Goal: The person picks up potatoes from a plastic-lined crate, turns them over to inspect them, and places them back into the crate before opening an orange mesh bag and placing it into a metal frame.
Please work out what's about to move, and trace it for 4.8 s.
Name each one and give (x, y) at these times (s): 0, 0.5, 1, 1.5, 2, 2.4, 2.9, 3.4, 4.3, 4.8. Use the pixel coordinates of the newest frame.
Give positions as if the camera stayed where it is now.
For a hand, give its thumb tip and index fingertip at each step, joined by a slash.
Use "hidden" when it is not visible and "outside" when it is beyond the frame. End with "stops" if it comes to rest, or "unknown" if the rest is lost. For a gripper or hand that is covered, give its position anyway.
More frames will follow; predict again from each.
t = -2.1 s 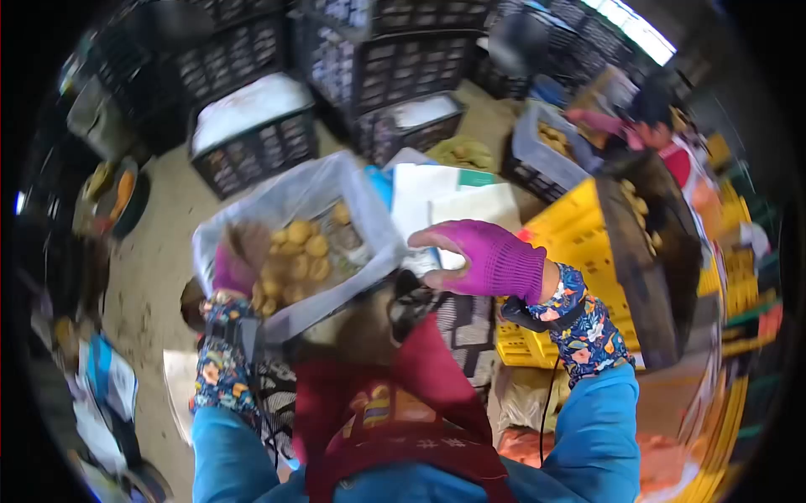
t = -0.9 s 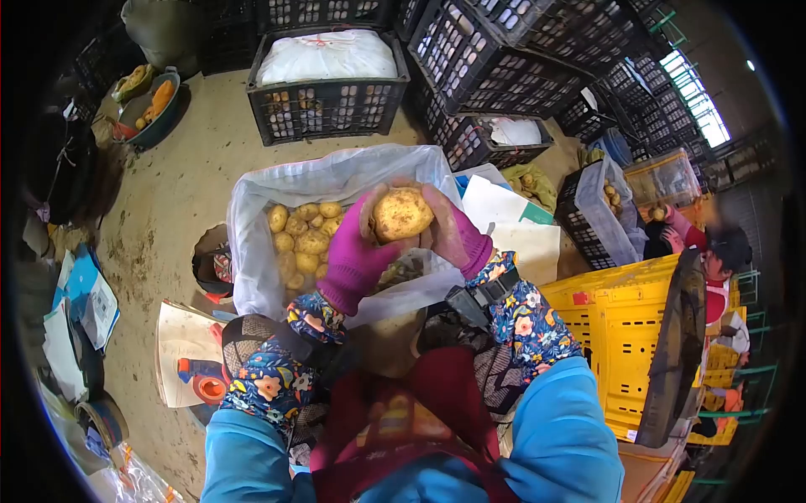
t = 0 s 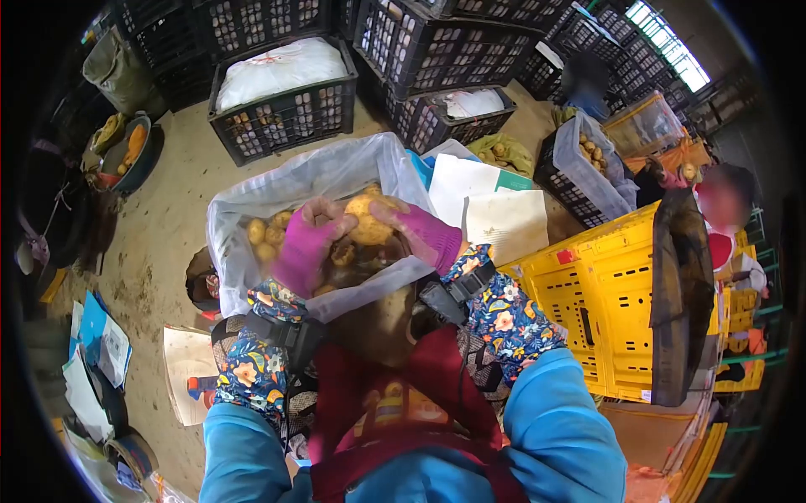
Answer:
round yellow potato: (369, 218) (721, 266) hidden hidden hidden hidden hidden hidden hidden hidden
left hand: (337, 227)/(335, 215) (307, 207)/(321, 196) (247, 200)/(257, 182) (248, 185)/(264, 184) (324, 208)/(320, 195) (334, 206)/(322, 195) (326, 210)/(313, 200) (326, 213)/(316, 197) (302, 197)/(298, 188) (258, 193)/(258, 188)
right hand: (378, 201)/(357, 211) (721, 275)/(713, 237) (341, 223)/(342, 210) (340, 207)/(336, 215) (359, 180)/(333, 202) (369, 188)/(334, 214) (356, 198)/(332, 203) (371, 188)/(340, 195) (714, 254)/(705, 227) (353, 213)/(367, 203)

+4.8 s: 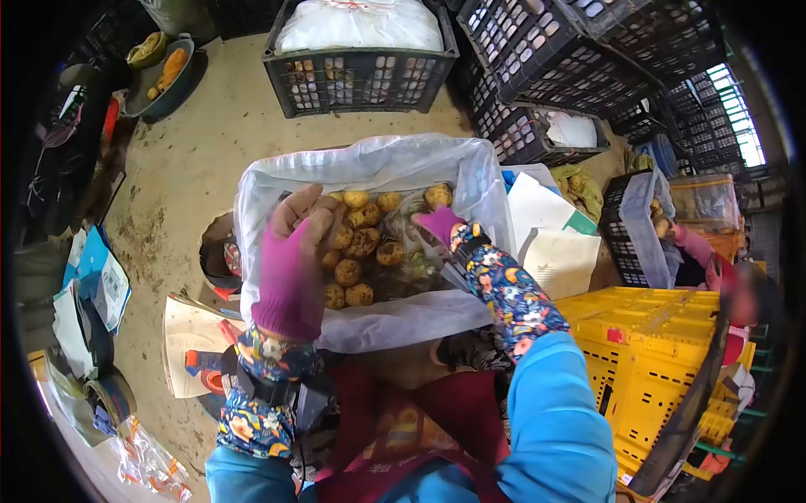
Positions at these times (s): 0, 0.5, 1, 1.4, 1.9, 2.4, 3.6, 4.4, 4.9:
dirt-speckled potato: (438, 196) (438, 196) (398, 223) (400, 215) (471, 272) (425, 242) (446, 263) (461, 265) (731, 412)
left hand: (325, 210)/(322, 192) (330, 201)/(334, 190) (331, 209)/(338, 199) (346, 209)/(348, 199) (427, 281)/(419, 221) (417, 257)/(408, 203) (422, 265)/(419, 214) (414, 264)/(422, 224) (371, 220)/(392, 216)
right hand: (416, 218)/(432, 208) (428, 207)/(428, 210) (406, 231)/(403, 212) (399, 218)/(399, 214) (438, 288)/(463, 245) (476, 241)/(499, 215) (421, 295)/(445, 205) (424, 292)/(463, 205) (732, 406)/(738, 382)

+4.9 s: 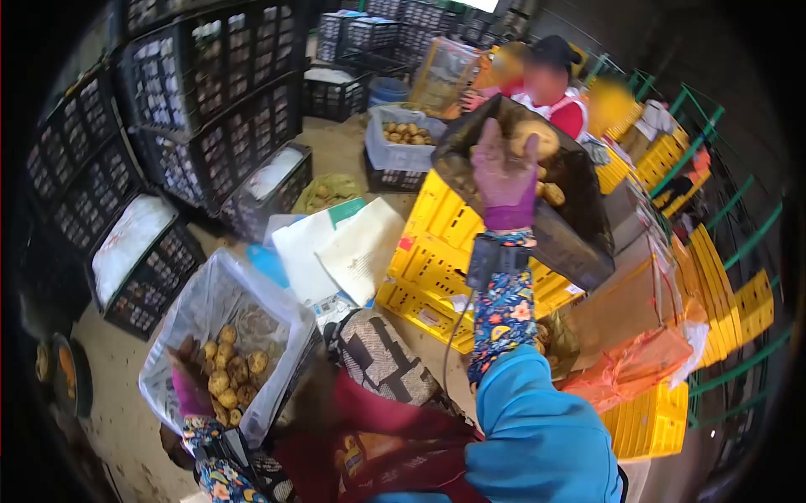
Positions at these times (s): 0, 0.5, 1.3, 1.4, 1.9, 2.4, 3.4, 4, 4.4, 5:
large oblong potato: hidden hidden (224, 349) (209, 339) (204, 340) (197, 329) (515, 146) hidden hidden hidden
small round potato: hidden hidden (271, 357) (271, 357) (271, 357) (271, 357) (271, 357) (271, 357) (252, 346) (218, 324)
left hand: (171, 348)/(190, 339) (134, 372)/(142, 358) (142, 363)/(149, 350) (151, 360)/(157, 347) (202, 352)/(196, 335) (197, 344)/(174, 321) (173, 347)/(176, 327) (140, 379)/(143, 364) (128, 371)/(137, 356) (212, 347)/(176, 323)
right hand: (521, 139)/(499, 124) (232, 357)/(222, 348) (222, 351)/(226, 350) (206, 337)/(207, 341) (208, 322)/(208, 303) (201, 314)/(199, 309) (539, 163)/(504, 140) (227, 341)/(211, 323) (276, 370)/(270, 358) (184, 334)/(196, 327)

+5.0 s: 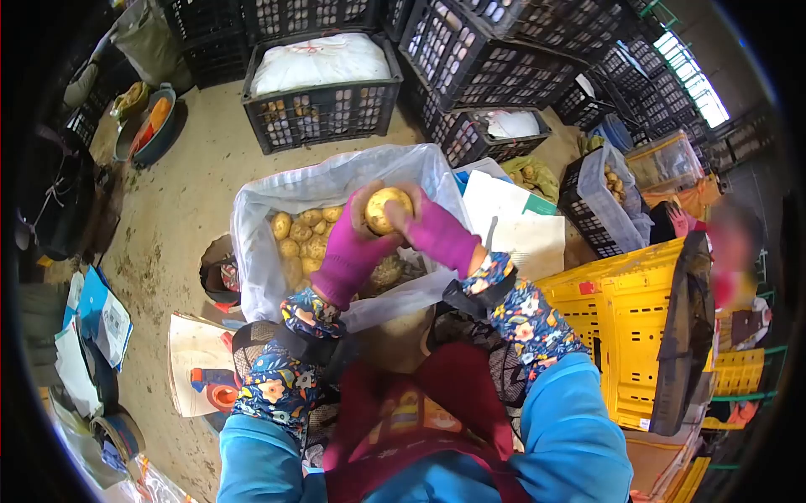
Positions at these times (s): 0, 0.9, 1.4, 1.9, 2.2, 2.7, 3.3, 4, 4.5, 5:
small round potato: (388, 210) (599, 206) hidden hidden hidden hidden hidden hidden hidden hidden
left hand: (396, 238)/(378, 183) (385, 203)/(382, 185) (520, 245)/(507, 219) (560, 272)/(553, 258) (525, 260)/(520, 247) (727, 177)/(709, 155) (727, 435)/(731, 421) (671, 480)/(682, 453) outside/(660, 476) outside/(668, 487)
right hand: (387, 205)/(392, 204) (664, 281)/(676, 240) (676, 362)/(682, 357) (666, 364)/(682, 359) (674, 362)/(684, 359) (686, 465)/(678, 456) outside outside outside (702, 471)/(699, 464)

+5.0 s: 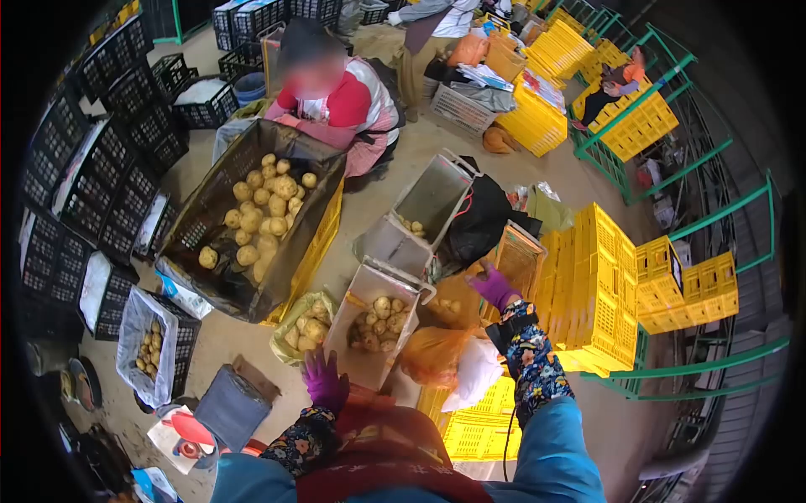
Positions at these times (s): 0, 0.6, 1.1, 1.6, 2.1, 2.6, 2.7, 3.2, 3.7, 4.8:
left hand: (347, 377)/(331, 351) (342, 370)/(332, 348) (347, 376)/(330, 352) (340, 361)/(307, 350) (347, 362)/(316, 347) (348, 364)/(318, 349) (350, 364)/(319, 348) (349, 362)/(318, 348) (348, 363)/(317, 348) (341, 367)/(317, 349)
right hand: (466, 278)/(479, 263) (391, 250)/(407, 227) (387, 251)/(403, 222) (426, 240)/(428, 229) (430, 258)/(432, 258) (417, 259)/(423, 258) (419, 258)/(424, 259) (422, 271)/(426, 271) (455, 215)/(453, 211) (620, 210)/(613, 194)

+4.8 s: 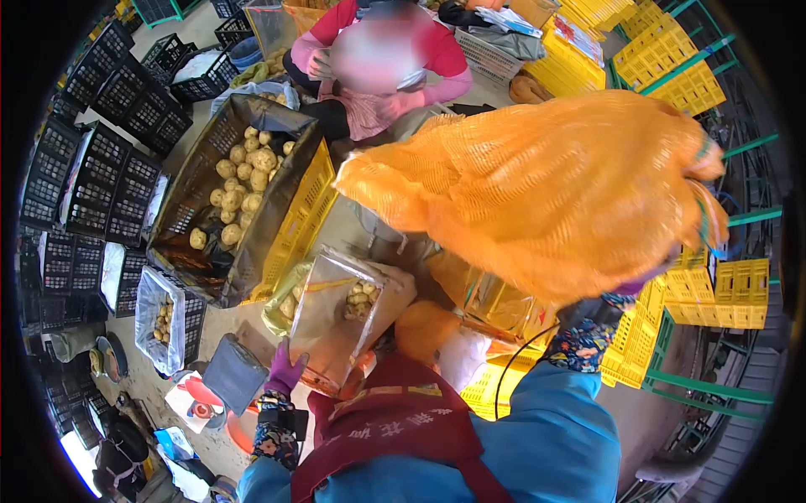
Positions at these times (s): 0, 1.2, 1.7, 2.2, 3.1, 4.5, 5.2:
orange mesh bag: (542, 189) (424, 267) (446, 259) (448, 251) (451, 246) (326, 244) (377, 231)
orange mesh bag: hidden hidden hidden hidden hidden (590, 139) (518, 176)
left hand: (305, 357)/(285, 336) (414, 256)/(408, 249) (446, 267)/(447, 264) (437, 260)/(438, 259) (429, 256)/(435, 253) (260, 293)/(258, 281) (411, 312)/(411, 302)
right hand: (653, 223)/(647, 195) (444, 323)/(429, 305) (454, 277)/(454, 262) (460, 265)/(452, 267) (440, 270)/(436, 263) (649, 109)/(669, 104) (429, 229)/(431, 207)

